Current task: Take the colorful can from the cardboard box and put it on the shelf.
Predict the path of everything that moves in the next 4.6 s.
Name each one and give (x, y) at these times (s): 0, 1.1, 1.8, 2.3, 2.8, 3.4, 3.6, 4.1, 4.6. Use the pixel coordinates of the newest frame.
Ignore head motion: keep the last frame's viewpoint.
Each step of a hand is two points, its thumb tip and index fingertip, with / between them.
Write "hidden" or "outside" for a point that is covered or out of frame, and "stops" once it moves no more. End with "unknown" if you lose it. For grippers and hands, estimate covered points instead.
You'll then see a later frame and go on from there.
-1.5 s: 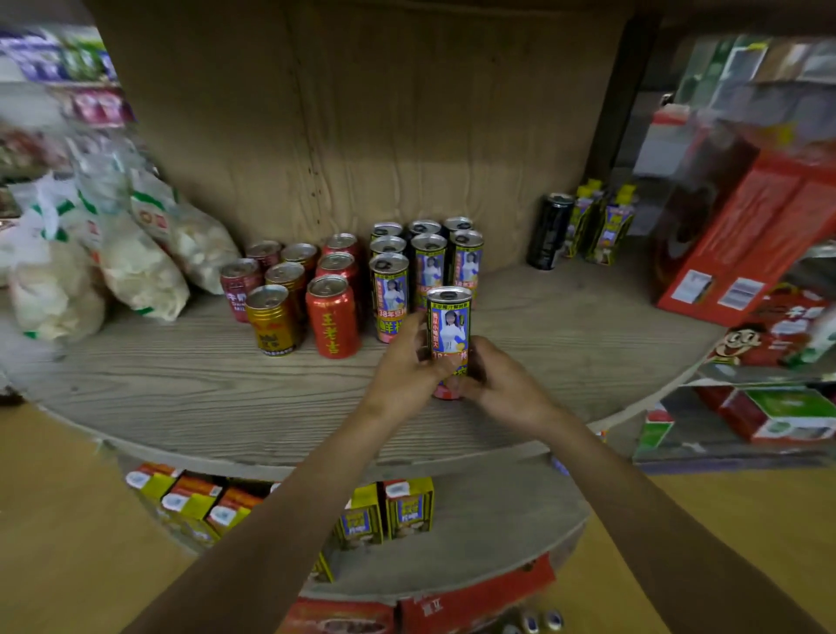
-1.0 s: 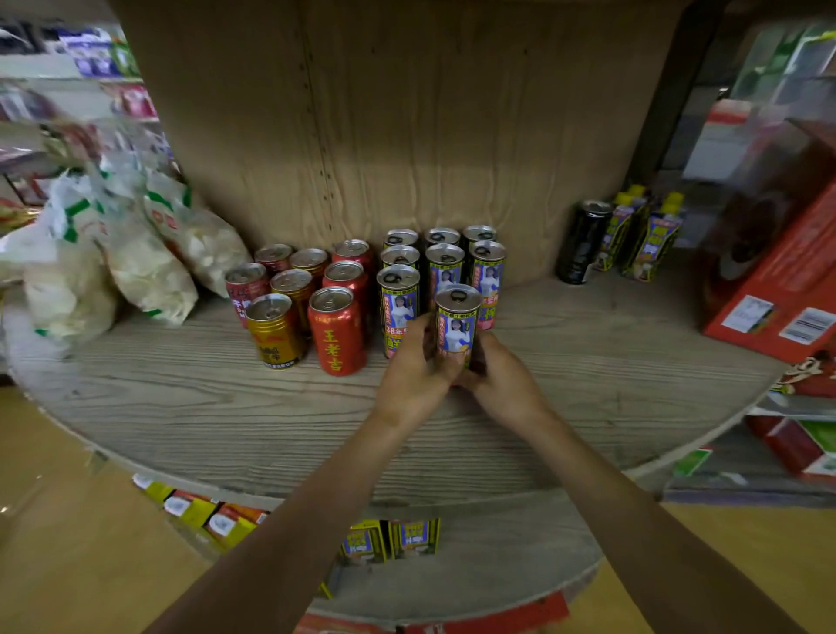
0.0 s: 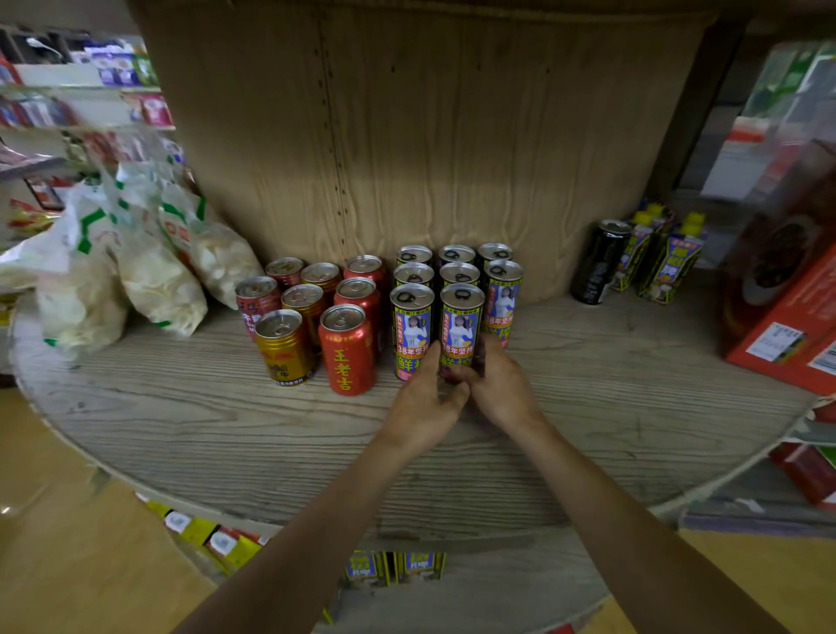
left hand: (474, 387)/(438, 340) outside/(516, 563) outside outside outside outside outside outside outside
right hand: (454, 372)/(469, 343) outside/(531, 606) outside outside outside outside outside outside outside

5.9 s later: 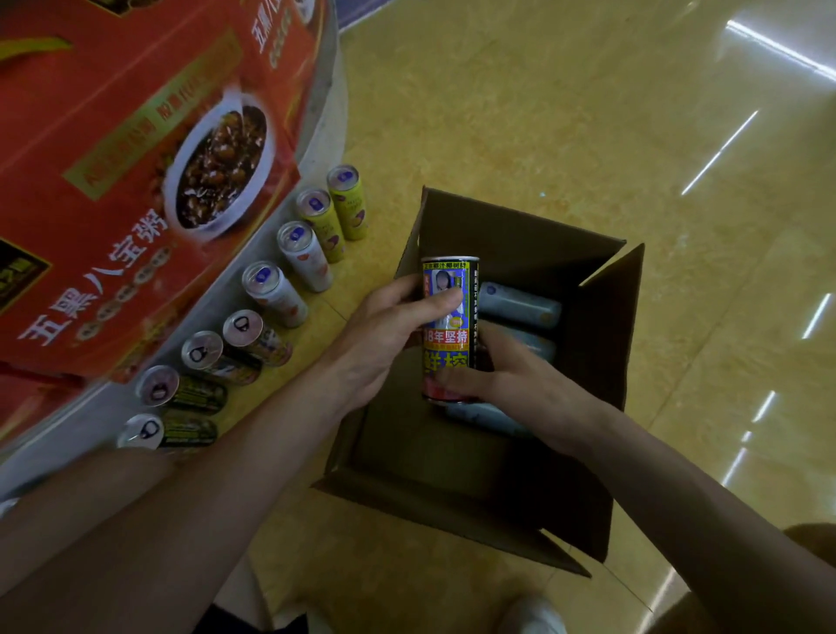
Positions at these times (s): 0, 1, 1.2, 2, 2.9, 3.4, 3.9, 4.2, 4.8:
colorful coconut drink can: (449, 328) (492, 385) (634, 369) hidden hidden hidden hidden hidden hidden
left hand: (458, 297)/(464, 290) (489, 343)/(503, 341) (638, 259)/(624, 281) unknown
right hand: (433, 375)/(435, 341) (487, 462)/(474, 409) (611, 565)/(545, 433) unknown

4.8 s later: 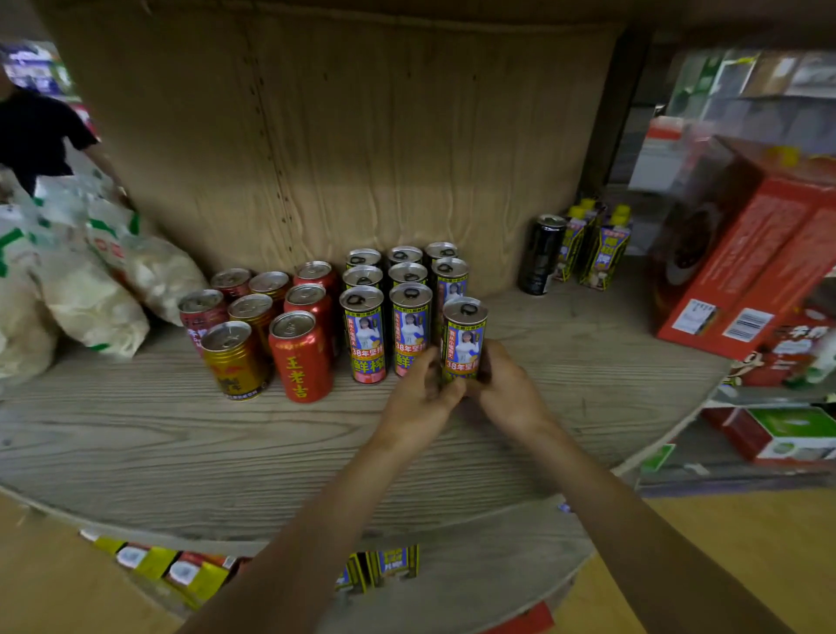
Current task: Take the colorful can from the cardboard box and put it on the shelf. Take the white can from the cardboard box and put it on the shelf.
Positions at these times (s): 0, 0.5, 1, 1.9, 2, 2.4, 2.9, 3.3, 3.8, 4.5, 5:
colorful coconut drink can: (462, 342) (458, 324) (459, 321) (457, 325) (457, 325) (457, 325) (457, 325) (457, 325) hidden hidden hidden
left hand: (455, 389)/(442, 355) (476, 374)/(439, 338) (478, 373)/(439, 339) (465, 388)/(445, 352) (466, 392)/(451, 355) (473, 447)/(458, 396) outside/(543, 610) outside outside outside outside
right hand: (451, 386)/(464, 352) (448, 364)/(460, 330) (449, 361)/(460, 330) (465, 378)/(464, 351) (472, 387)/(472, 358) (485, 453)/(492, 413) outside outside outside outside outside

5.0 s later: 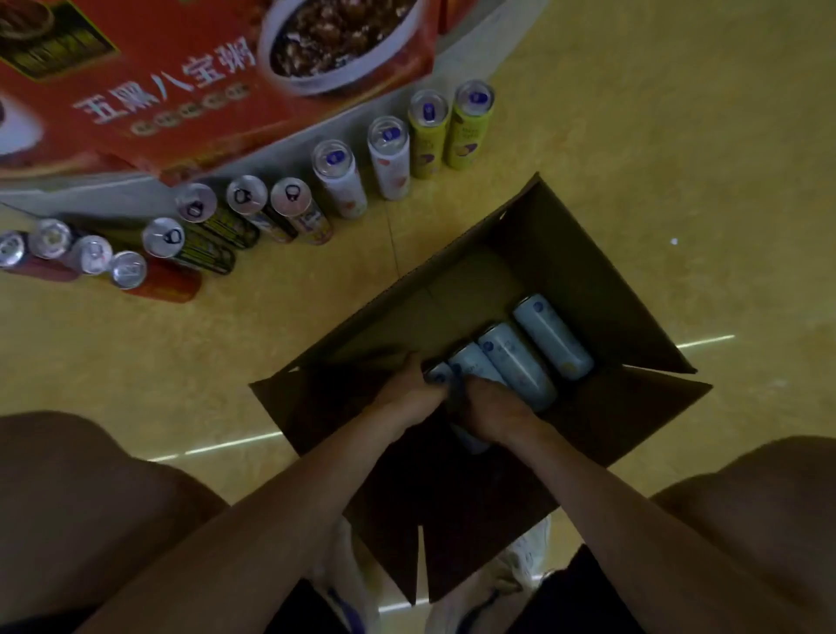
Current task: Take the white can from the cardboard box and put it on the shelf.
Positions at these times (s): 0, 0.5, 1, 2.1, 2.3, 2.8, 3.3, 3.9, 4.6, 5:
white RIO can: (456, 407) (453, 407) (454, 360) (496, 231) (480, 221) (485, 213) (483, 197) (489, 356) hidden hidden
left hand: (451, 383)/(423, 352) (448, 380)/(442, 375) (450, 319)/(440, 296) (530, 229)/(500, 112) (526, 221)/(482, 108) (515, 223)/(503, 148) (513, 210)/(480, 141) (536, 379)/(471, 281) unknown
right hand: (457, 399)/(458, 396) (444, 420)/(468, 395) (442, 373)/(456, 342) (453, 265)/(484, 221) (448, 265)/(487, 202) (451, 264)/(467, 217) (459, 237)/(470, 213) (469, 423)/(469, 364) unknown

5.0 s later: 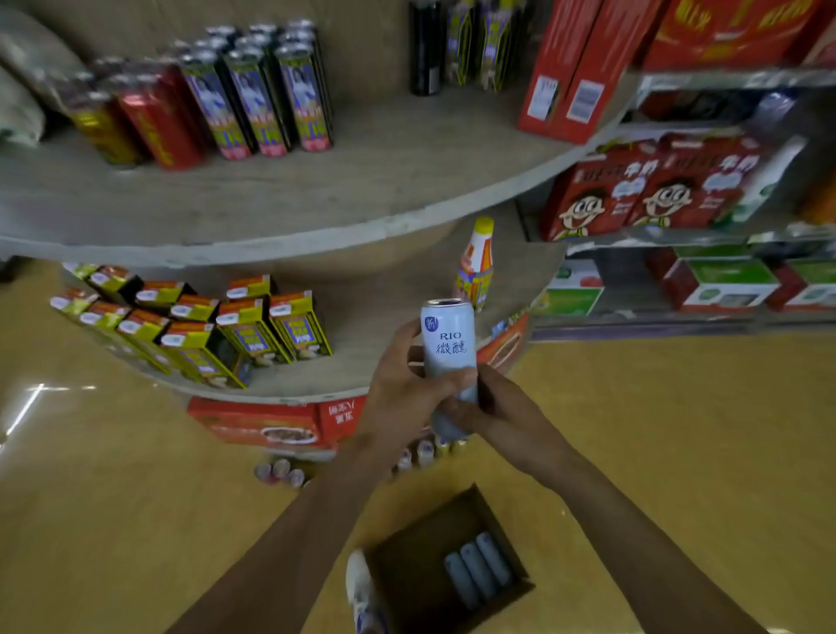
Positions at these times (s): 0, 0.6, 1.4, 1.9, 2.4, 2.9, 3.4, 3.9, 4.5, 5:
white RIO can: (451, 369) (362, 188) (368, 103) (357, 84) (348, 69) (347, 72) (346, 79) stops
left hand: (470, 378)/(441, 328) (379, 193)/(350, 141) (382, 126)/(357, 84) (367, 90)/(338, 90) (363, 98)/(343, 94) (368, 94)/(347, 97) (371, 121)/(360, 116) (372, 149)/(372, 128) (433, 214)/(437, 195) (493, 382)/(491, 361)
right hand: (444, 396)/(444, 361) (353, 219)/(364, 199) (367, 144)/(367, 117) (353, 113)/(364, 103) (341, 99)/(353, 89) (345, 104)/(354, 92) (361, 113)/(367, 98) (390, 140)/(387, 128) (450, 235)/(446, 220) (503, 380)/(493, 361)

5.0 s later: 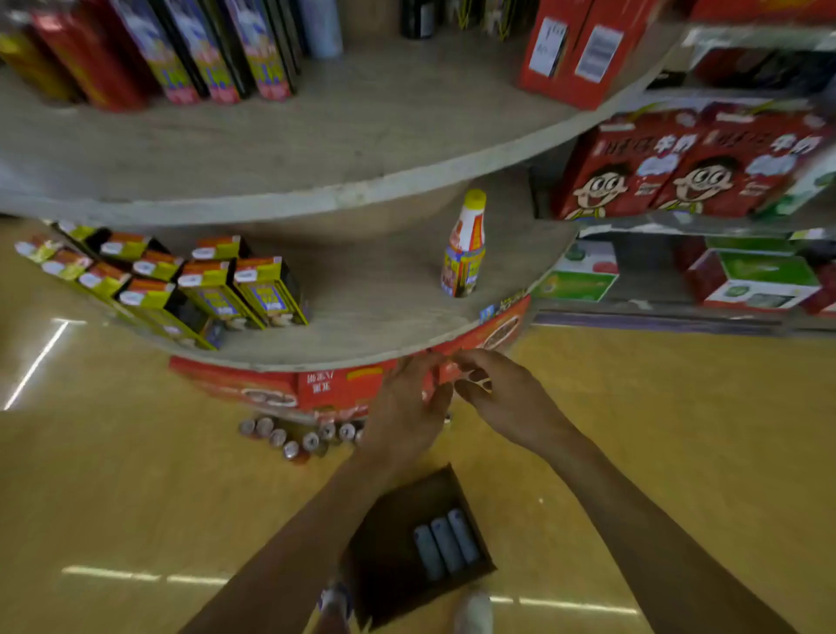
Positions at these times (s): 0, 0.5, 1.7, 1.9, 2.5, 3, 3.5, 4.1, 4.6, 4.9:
white RIO can: (428, 553) (428, 553) (423, 549) (423, 551) (410, 535) (398, 506) (388, 494) (238, 421) (313, 169) (395, 39)
left hand: (444, 383)/(446, 357) (429, 501)/(429, 483) (430, 544)/(418, 536) (429, 541)/(418, 538) (417, 529)/(404, 521) (410, 499)/(392, 486) (410, 473)/(381, 440) (329, 355)/(276, 312) (374, 159)/(302, 93) (416, 68)/(364, 31)
right hand: (456, 381)/(450, 357) (435, 495)/(432, 478) (424, 561)/(429, 550) (422, 562)/(429, 547) (407, 549)/(417, 537) (393, 527)/(404, 510) (392, 522)/(399, 473) (284, 425)/(315, 360) (340, 240)/(354, 189) (386, 142)/(394, 104)

